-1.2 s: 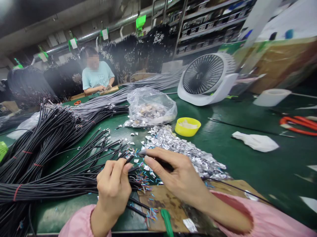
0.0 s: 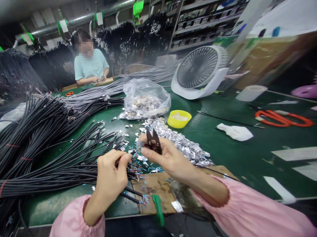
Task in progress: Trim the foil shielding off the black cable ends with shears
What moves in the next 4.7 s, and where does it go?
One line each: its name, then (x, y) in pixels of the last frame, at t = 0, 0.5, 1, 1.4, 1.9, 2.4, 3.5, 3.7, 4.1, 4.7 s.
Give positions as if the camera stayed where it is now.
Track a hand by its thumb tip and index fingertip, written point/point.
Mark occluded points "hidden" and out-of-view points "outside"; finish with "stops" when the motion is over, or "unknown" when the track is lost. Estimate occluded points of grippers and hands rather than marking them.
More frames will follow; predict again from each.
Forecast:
dark thread-snip shears: (154, 143) (149, 141) (154, 149) (154, 145) (157, 143) (157, 149) (149, 133) (160, 134) (170, 136) (166, 145)
black cable: (124, 157) (129, 157) (123, 158) (125, 156) (114, 158) (121, 158) hidden hidden hidden hidden
black cable: hidden hidden hidden hidden hidden hidden (106, 139) (124, 134) (128, 143) (129, 147)
left hand: (127, 155)/(132, 162) (127, 157)/(129, 162) (127, 155)/(130, 170) (127, 154)/(130, 167) (123, 154)/(125, 158) (126, 154)/(128, 159) (106, 142)/(108, 142) (127, 136)/(128, 135) (128, 143)/(132, 144) (127, 147)/(133, 154)
right hand: (136, 148)/(139, 147) (136, 149)/(139, 151) (138, 146)/(141, 152) (139, 143)/(143, 150) (141, 139)/(141, 143) (141, 147)/(144, 157) (132, 127)/(141, 140) (139, 132)/(143, 138) (144, 135)/(142, 142) (141, 140)/(141, 150)

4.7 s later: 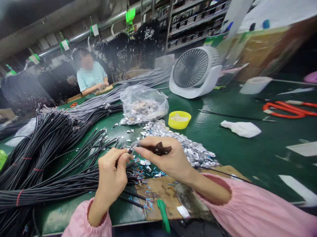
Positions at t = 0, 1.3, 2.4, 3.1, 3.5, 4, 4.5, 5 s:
dark thread-snip shears: (159, 149) (149, 153) (156, 166) (155, 135) (155, 151) (156, 144) (160, 158) (151, 153)
black cable: (127, 153) (120, 152) (132, 160) (127, 159) (124, 154) (125, 159) (126, 158) (121, 156)
left hand: (125, 154)/(133, 159) (124, 148)/(122, 165) (129, 156)/(135, 161) (135, 156)/(136, 164) (131, 155)/(131, 158) (130, 158)/(131, 161) (127, 157)/(131, 151) (123, 157)/(126, 150)
right hand: (136, 146)/(138, 156) (133, 149)/(128, 149) (144, 152)/(137, 157) (133, 140)/(134, 138) (136, 146)/(135, 151) (134, 146)/(140, 153) (137, 152)/(141, 161) (135, 150)/(129, 150)

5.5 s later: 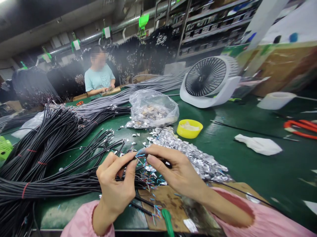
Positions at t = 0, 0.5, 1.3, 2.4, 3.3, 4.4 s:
dark thread-snip shears: (164, 162) (166, 161) (160, 148) (165, 157) stops
black cable: (130, 159) (132, 158) (138, 160) (130, 163) (129, 158) (132, 156)
left hand: (131, 160)/(136, 154) (132, 157)/(132, 157) (138, 159)/(140, 161) (135, 159)/(138, 170) (132, 158)/(134, 162) (131, 157)/(134, 158)
right hand: (146, 154)/(140, 158) (148, 153)/(141, 154) (146, 155)/(145, 156) (144, 151)/(145, 156) (142, 154)/(133, 159) (142, 154)/(133, 157)

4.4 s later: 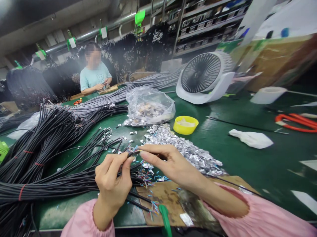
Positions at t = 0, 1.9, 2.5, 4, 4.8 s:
dark thread-snip shears: (161, 157) (167, 133) (166, 161) (161, 155) (165, 154)
black cable: (129, 155) (126, 162) (128, 157) (127, 156) (128, 159)
left hand: (127, 156)/(130, 156) (133, 157)/(135, 168) (131, 156)/(132, 162) (131, 154)/(133, 169) (134, 158)/(133, 167)
right hand: (138, 153)/(130, 155) (151, 130)/(151, 140) (143, 154)/(140, 160) (144, 151)/(141, 155) (143, 154)/(142, 160)

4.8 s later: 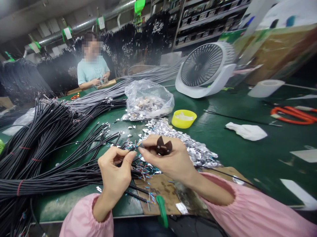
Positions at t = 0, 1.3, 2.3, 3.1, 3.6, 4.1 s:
dark thread-snip shears: (164, 147) (163, 139) (154, 140) (159, 145) (156, 149) (159, 149)
black cable: hidden hidden (91, 133) (131, 147) (124, 146) (125, 146)
left hand: (133, 152)/(131, 160) (134, 152)/(129, 154) (88, 134)/(90, 134) (133, 148)/(136, 147) (128, 145)/(130, 148) (129, 147)/(130, 145)
right hand: (141, 147)/(141, 154) (139, 145)/(135, 144) (141, 138)/(133, 136) (143, 142)/(149, 151) (139, 143)/(131, 142) (138, 142)/(131, 148)

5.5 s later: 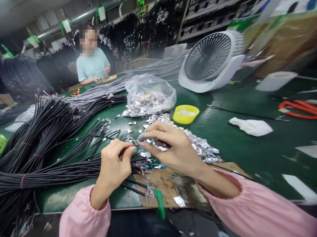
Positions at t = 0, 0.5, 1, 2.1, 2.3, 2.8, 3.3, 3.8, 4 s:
dark thread-snip shears: (159, 142) (155, 136) (160, 138) (162, 139) (162, 138) (158, 144) (157, 149) stops
left hand: (132, 146)/(135, 148) (132, 146)/(135, 150) (133, 145)/(134, 145) (126, 148)/(130, 150) (125, 148)/(131, 149) (126, 146)/(127, 149) (125, 148)/(126, 149) (124, 147)/(129, 150) (123, 146)/(128, 152)
right hand: (141, 141)/(138, 143) (142, 132)/(141, 137) (142, 139)/(144, 145) (139, 140)/(142, 145) (139, 140)/(142, 146) (141, 144)/(135, 137) (136, 143)/(127, 146) (136, 143)/(129, 146) (138, 142)/(130, 146)

